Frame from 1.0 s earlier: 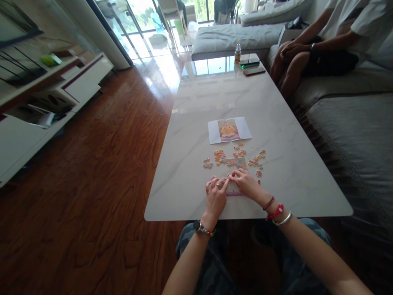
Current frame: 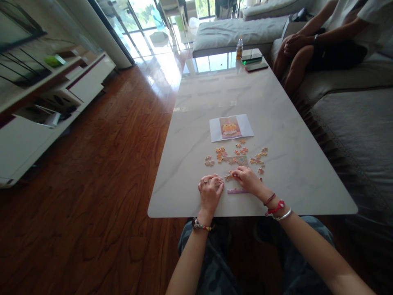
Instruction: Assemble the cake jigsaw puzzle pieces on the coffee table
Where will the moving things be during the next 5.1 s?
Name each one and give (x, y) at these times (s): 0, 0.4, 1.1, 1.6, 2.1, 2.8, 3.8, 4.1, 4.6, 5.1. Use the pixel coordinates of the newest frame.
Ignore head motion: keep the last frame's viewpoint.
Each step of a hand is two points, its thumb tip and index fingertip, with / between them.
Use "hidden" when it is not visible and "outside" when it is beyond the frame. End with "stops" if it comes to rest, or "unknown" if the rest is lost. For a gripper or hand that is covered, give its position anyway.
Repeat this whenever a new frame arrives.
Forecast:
pink puzzle piece: hidden hidden (259, 170) (235, 179) (228, 182) (229, 180) (227, 180) (228, 180) hidden hidden
left hand: (222, 185)/(219, 180) (217, 185)/(215, 179) (213, 179)/(214, 177) (218, 179)/(216, 177) (227, 186)/(227, 184) (228, 184)/(229, 180) (227, 183)/(229, 181) (226, 183)/(228, 181) (220, 178)/(224, 177) (214, 176)/(222, 176)
right hand: (234, 176)/(233, 177) (237, 176)/(235, 178) (260, 171)/(258, 172) (236, 183)/(233, 182) (232, 185)/(230, 183) (230, 182)/(230, 181) (230, 184)/(227, 184) (231, 183)/(229, 182) (225, 183)/(222, 183) (221, 184)/(220, 184)

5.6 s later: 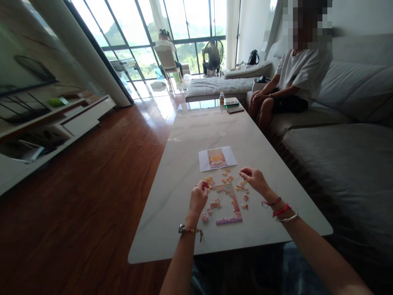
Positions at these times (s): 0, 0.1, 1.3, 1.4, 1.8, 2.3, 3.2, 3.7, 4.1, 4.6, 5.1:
pink puzzle piece cluster: (205, 217) (205, 217) hidden hidden hidden hidden hidden (204, 207) hidden hidden hidden
orange patterned puzzle piece: hidden hidden (227, 176) (227, 176) (225, 176) (214, 209) (218, 211) (222, 208) (223, 204) (220, 207) (219, 209)
left hand: (206, 189)/(209, 187) (205, 183)/(208, 181) (224, 182)/(226, 179) (224, 180)/(226, 179) (225, 178)/(226, 177) (211, 212)/(213, 213) (213, 212)/(215, 211) (207, 208)/(208, 204) (212, 209)/(214, 208) (207, 214)/(208, 208) (211, 217)/(210, 209)
right hand: (240, 174)/(240, 176) (235, 174)/(235, 176) (231, 181)/(230, 179) (231, 180)/(230, 178) (229, 179)/(228, 179) (218, 211)/(216, 209) (221, 210)/(219, 212) (225, 206)/(222, 207) (226, 204)/(224, 204) (223, 206)/(220, 207) (220, 208)/(219, 210)

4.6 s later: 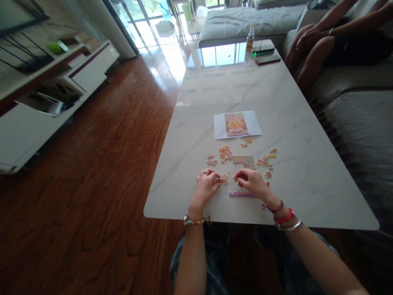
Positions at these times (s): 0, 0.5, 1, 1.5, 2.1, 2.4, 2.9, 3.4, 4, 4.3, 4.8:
left hand: (219, 184)/(221, 178) (224, 188)/(223, 180) (227, 185)/(227, 182) (227, 184)/(226, 182) (231, 182)/(226, 181) (231, 182)/(226, 181) (222, 181)/(222, 178) (229, 182)/(226, 178) (207, 194)/(205, 190) (208, 194)/(207, 193) (224, 196)/(223, 195)
right hand: (238, 179)/(235, 180) (235, 181)/(233, 182) (236, 181)/(234, 183) (235, 181)/(233, 184) (234, 182)/(234, 184) (235, 183)/(234, 188) (236, 185)/(234, 184) (236, 184)/(236, 185) (221, 170)/(216, 167) (217, 187)/(213, 185) (230, 196)/(229, 193)

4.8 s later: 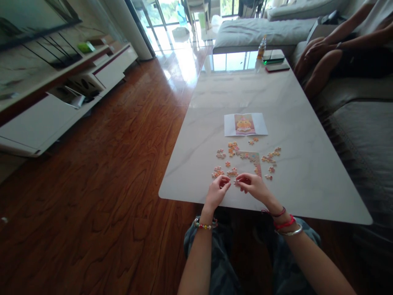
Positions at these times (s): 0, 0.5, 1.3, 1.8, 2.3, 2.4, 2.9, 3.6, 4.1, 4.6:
pink and purple puzzle piece: (233, 182) (237, 180) (237, 182) (237, 182) (224, 181) (224, 181) (227, 180) (238, 173) (238, 180) (238, 182)
left hand: (231, 184)/(230, 183) (234, 185)/(234, 182) (237, 187)/(236, 187) (234, 184)/(234, 184) (208, 176)/(208, 173) (211, 176)/(211, 174) (227, 182)/(227, 180) (238, 176)/(240, 172) (230, 188)/(233, 182) (234, 193)/(240, 184)
right hand: (236, 183)/(236, 181) (240, 179)/(238, 179) (241, 180)/(237, 180) (241, 179)/(238, 178) (229, 176)/(225, 173) (236, 170)/(234, 170) (236, 178)/(234, 177) (239, 179)/(237, 175) (239, 180)/(237, 181) (241, 186)/(237, 187)

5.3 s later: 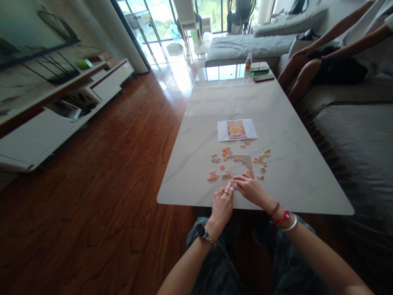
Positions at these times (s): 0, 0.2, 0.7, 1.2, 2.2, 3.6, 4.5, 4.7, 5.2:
small orange and pink puzzle section: (227, 175) (227, 175) (226, 174) (223, 176) (227, 181) (222, 184) (218, 183) (219, 186) (222, 185)
left hand: (228, 198)/(234, 186) (228, 198)/(234, 186) (221, 176)/(222, 172) (224, 177)/(222, 176) (225, 182)/(224, 178) (223, 185)/(219, 184) (218, 183)/(213, 184) (218, 187)/(214, 188) (222, 184)/(217, 185)
right hand: (236, 187)/(230, 186) (237, 188)/(231, 186) (228, 175)/(225, 173) (224, 176)/(224, 175) (230, 179)/(231, 176) (222, 184)/(224, 177) (219, 185)/(224, 181) (221, 190)/(226, 187) (225, 186)/(229, 184)

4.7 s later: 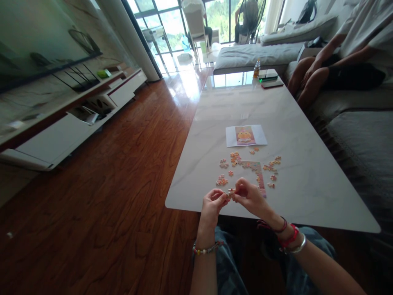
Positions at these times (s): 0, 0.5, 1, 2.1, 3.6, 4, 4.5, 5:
small orange and pink puzzle section: (230, 193) (232, 192) (235, 189) (229, 181) (227, 183) (230, 188) (230, 186) (204, 184)
left hand: (229, 194)/(224, 195) (232, 191)/(227, 191) (235, 188)/(230, 188) (233, 184)/(228, 181) (228, 183)/(223, 181) (232, 189)/(230, 188) (232, 186)/(229, 185) (205, 181)/(202, 180)
right hand: (232, 197)/(237, 194) (236, 193)/(240, 192) (236, 190)/(237, 185) (232, 181)/(231, 180) (232, 179)/(231, 181) (233, 189)/(233, 193) (235, 186)/(235, 191) (251, 173)/(250, 175)

